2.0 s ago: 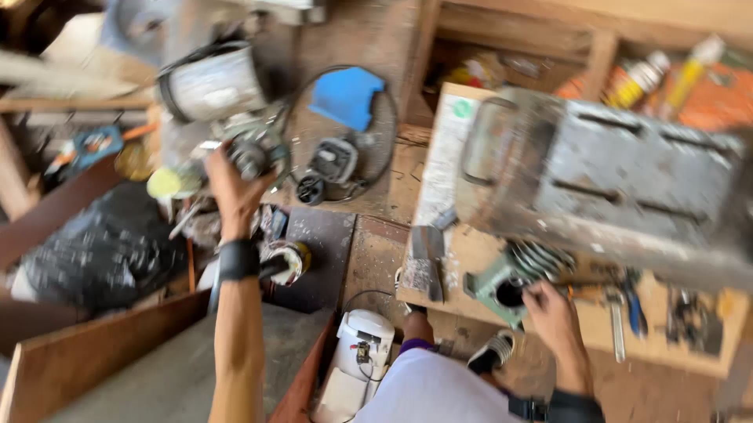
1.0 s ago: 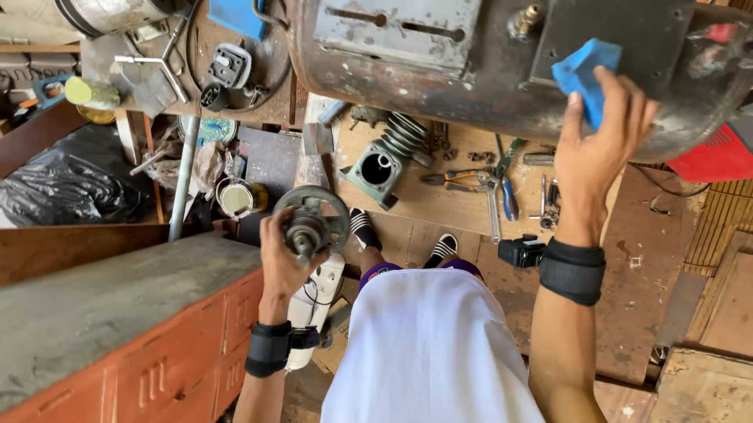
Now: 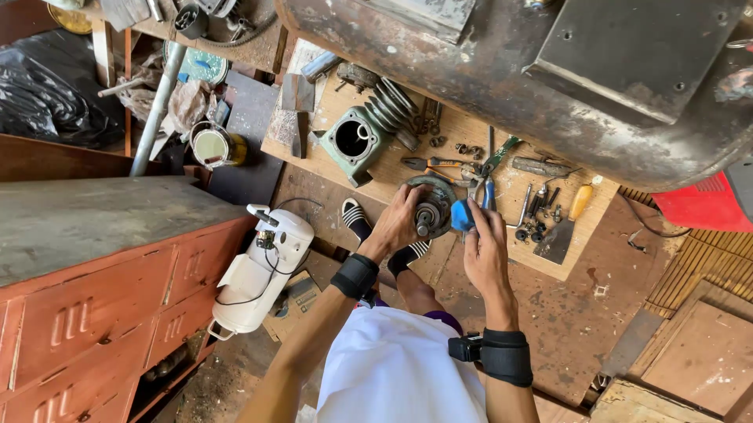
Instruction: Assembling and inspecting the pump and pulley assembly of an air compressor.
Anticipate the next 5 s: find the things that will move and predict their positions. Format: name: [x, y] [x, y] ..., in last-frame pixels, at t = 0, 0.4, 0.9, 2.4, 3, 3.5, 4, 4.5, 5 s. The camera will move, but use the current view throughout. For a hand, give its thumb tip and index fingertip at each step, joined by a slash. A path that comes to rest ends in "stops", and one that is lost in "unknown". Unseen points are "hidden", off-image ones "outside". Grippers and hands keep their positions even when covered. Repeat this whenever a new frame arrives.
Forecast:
light blue sponge-like chunk: [462, 215] [469, 219] [476, 222] [452, 218] [442, 233] [449, 213] [447, 226] [468, 221] [439, 239]
left hand: [429, 233]/[427, 186] [425, 234]/[431, 188] [427, 233]/[433, 181] [411, 242]/[412, 192] [413, 240]/[406, 191] [413, 233]/[413, 188] [419, 233]/[413, 184] [419, 241]/[400, 203] [411, 223]/[404, 209]
right hand: [475, 229]/[470, 199] [482, 233]/[474, 209] [468, 225]/[482, 208] [457, 229]/[453, 209] [446, 246]/[445, 220] [450, 225]/[453, 201] [449, 237]/[449, 217] [464, 228]/[474, 205] [443, 249]/[440, 229]

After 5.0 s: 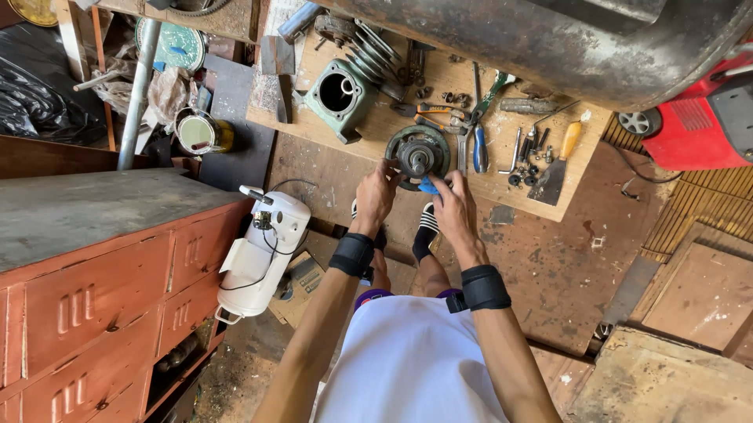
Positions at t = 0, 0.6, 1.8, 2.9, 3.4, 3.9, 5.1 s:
light blue sponge-like chunk: [431, 186] [437, 168] [438, 153] [433, 156] [428, 153] [425, 148] [426, 157]
left hand: [402, 174]/[394, 161] [410, 182]/[395, 147] [416, 176]/[407, 148] [417, 174]/[409, 133] [413, 174]/[406, 125] [410, 177]/[402, 126] [414, 179]/[402, 133]
right hand: [436, 195]/[431, 176] [437, 178]/[441, 156] [436, 163]/[441, 139] [435, 166]/[424, 143] [424, 157]/[421, 141] [427, 149]/[417, 138] [428, 166]/[420, 147]

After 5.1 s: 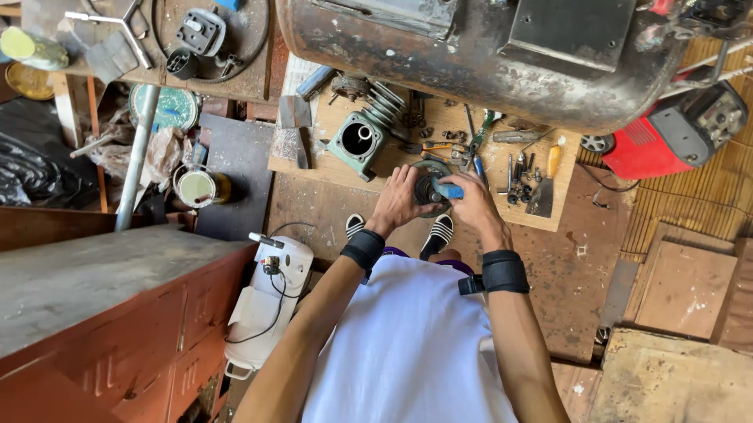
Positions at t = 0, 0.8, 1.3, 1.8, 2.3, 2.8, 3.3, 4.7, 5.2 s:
light blue sponge-like chunk: [448, 189] [436, 217] [444, 207] [457, 192] [438, 185] [470, 160] outside [577, 2] [577, 2]
left hand: [440, 209]/[425, 171] [426, 207]/[427, 183] [420, 208]/[424, 180] [421, 204]/[425, 180] [415, 199]/[416, 174] [416, 191]/[414, 189] [403, 198]/[402, 182] [391, 206]/[390, 195] [393, 209]/[393, 205]
right hand: [451, 197]/[442, 182] [441, 232]/[433, 203] [438, 207]/[450, 190] [451, 192]/[471, 181] [431, 190]/[442, 176] [463, 166]/[478, 153] [602, 60]/[635, 19] [419, 199]/[433, 164] [427, 204]/[437, 177]

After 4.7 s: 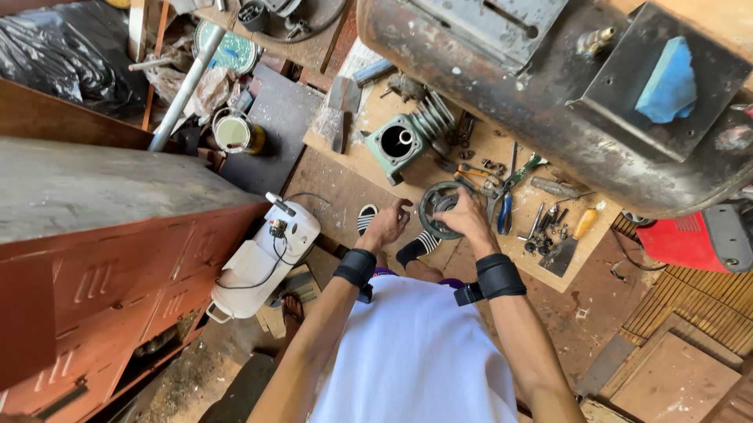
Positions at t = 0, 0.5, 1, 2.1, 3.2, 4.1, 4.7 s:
metal pulley wheel with green bearing housing and crankshaft: [445, 209] [446, 216] [443, 209] [369, 215] [355, 203] [349, 166] [353, 157]
left hand: [406, 214]/[408, 203] [407, 219]/[409, 215] [424, 211]/[432, 207] [351, 228]/[361, 146] [329, 210]/[341, 151] [332, 159]/[340, 126] [336, 154]/[339, 127]
right hand: [435, 217]/[461, 187] [442, 226]/[460, 202] [447, 238]/[460, 198] [412, 226]/[405, 183] [405, 166]/[393, 184] [373, 196]/[383, 150] [378, 182]/[385, 135]

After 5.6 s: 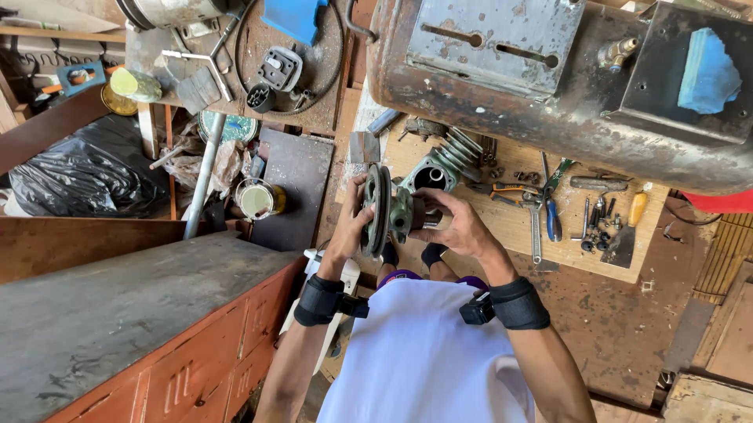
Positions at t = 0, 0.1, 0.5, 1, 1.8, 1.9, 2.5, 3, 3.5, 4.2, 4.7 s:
metal pulley wheel with green bearing housing and crankshaft: [387, 211] [388, 210] [384, 217] [382, 212] [421, 220] [425, 220] [447, 230] [445, 239] [427, 226] [415, 209] [421, 204]
left hand: [372, 206]/[371, 174] [377, 202]/[372, 176] [376, 228]/[378, 168] [377, 217]/[369, 162] [421, 243]/[437, 169] [420, 248]/[451, 179] [455, 260]/[442, 162] [472, 275]/[477, 191] [471, 284]/[431, 175] [428, 249]/[419, 171] [418, 246]/[435, 187]
right hand: [414, 239]/[414, 194] [414, 238]/[416, 193] [415, 242]/[413, 201] [409, 242]/[409, 187] [423, 252]/[443, 191] [428, 254]/[446, 192] [444, 263]/[460, 203] [437, 263]/[458, 201] [431, 255]/[451, 206] [411, 236]/[434, 198] [411, 221]/[442, 195]

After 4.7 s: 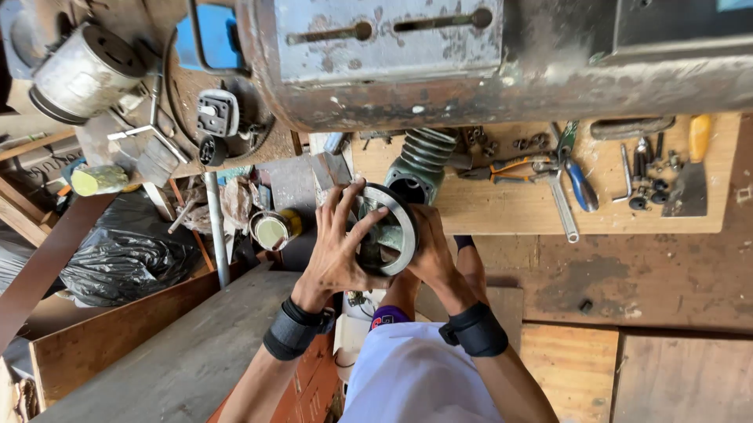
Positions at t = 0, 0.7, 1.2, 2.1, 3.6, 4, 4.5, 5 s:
metal pulley wheel with green bearing housing and crankshaft: [381, 229] [391, 226] [396, 224] stops
left hand: [392, 281]/[383, 210] [398, 272]/[396, 213] [401, 270]/[399, 214] [400, 267]/[404, 216] [405, 266]/[415, 217] [404, 267]/[420, 218] [410, 265]/[415, 217] [408, 263]/[413, 209]
right hand: [383, 245]/[405, 208] [386, 238]/[414, 203] [391, 235]/[418, 203] [401, 229]/[417, 200] [392, 240]/[417, 201] [393, 243]/[419, 198] [400, 237]/[418, 199] [396, 237]/[421, 199]

